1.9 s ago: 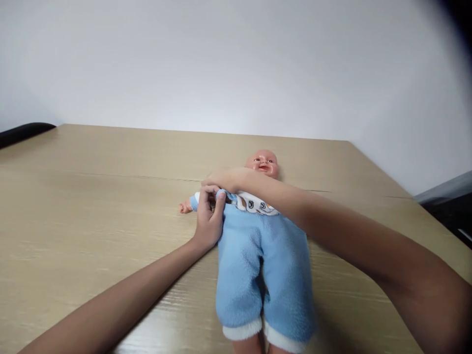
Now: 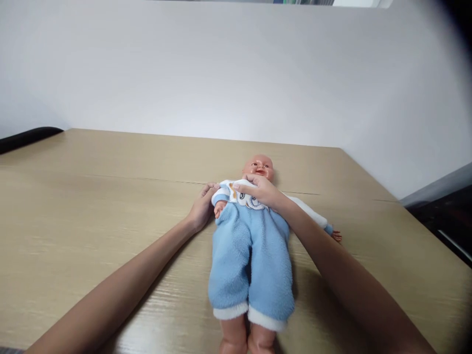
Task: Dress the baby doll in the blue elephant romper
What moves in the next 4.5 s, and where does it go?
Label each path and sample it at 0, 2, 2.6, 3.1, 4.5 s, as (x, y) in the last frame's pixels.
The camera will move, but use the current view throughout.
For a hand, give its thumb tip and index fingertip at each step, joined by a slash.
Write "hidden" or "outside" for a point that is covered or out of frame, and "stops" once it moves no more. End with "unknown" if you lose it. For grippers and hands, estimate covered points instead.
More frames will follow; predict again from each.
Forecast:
left hand: (221, 185)/(218, 191) (246, 183)/(242, 184) (212, 211)/(211, 191) (218, 188)/(213, 176) (292, 209)/(289, 204)
right hand: (232, 188)/(243, 190) (243, 179)/(252, 183) (254, 189)/(268, 196) (268, 195)/(274, 193) (287, 216)/(283, 206)

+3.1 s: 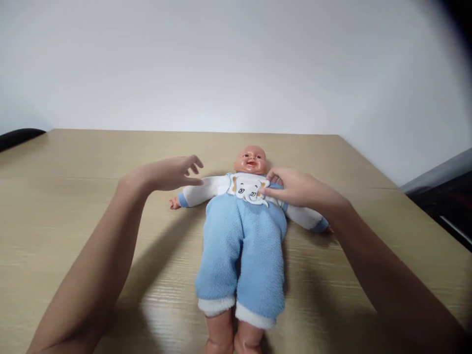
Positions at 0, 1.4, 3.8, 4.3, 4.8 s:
left hand: (205, 185)/(201, 172) (284, 204)/(281, 199) (260, 177)/(266, 175) (264, 177)/(260, 179) (264, 175)/(261, 175)
right hand: (260, 190)/(267, 187) (280, 212)/(276, 201) (281, 187)/(274, 194) (307, 215)/(302, 201) (315, 212)/(313, 203)

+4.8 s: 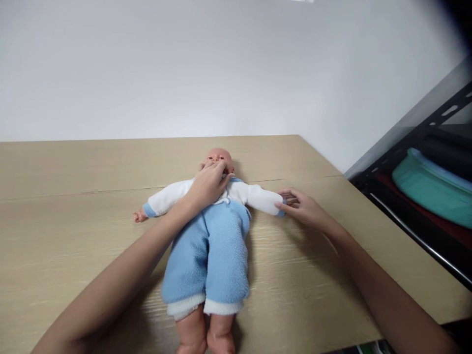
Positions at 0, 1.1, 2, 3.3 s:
left hand: (230, 174)/(228, 175) (254, 199)/(251, 198) (247, 191)/(246, 189) (244, 194)/(232, 192)
right hand: (276, 203)/(276, 195) (248, 208)/(248, 206) (265, 207)/(265, 190) (269, 209)/(268, 193)

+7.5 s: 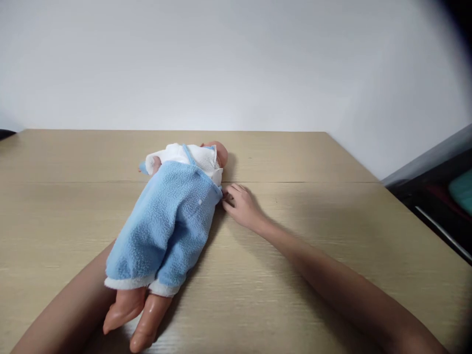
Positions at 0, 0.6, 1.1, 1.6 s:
baby doll in white shirt: hidden (196, 207) (216, 206) (223, 212)
blue elephant romper: hidden (186, 228) (209, 228) (219, 234)
right hand: (224, 200)/(223, 199) (261, 220)/(262, 224) (263, 221)/(264, 227) (265, 218)/(270, 231)

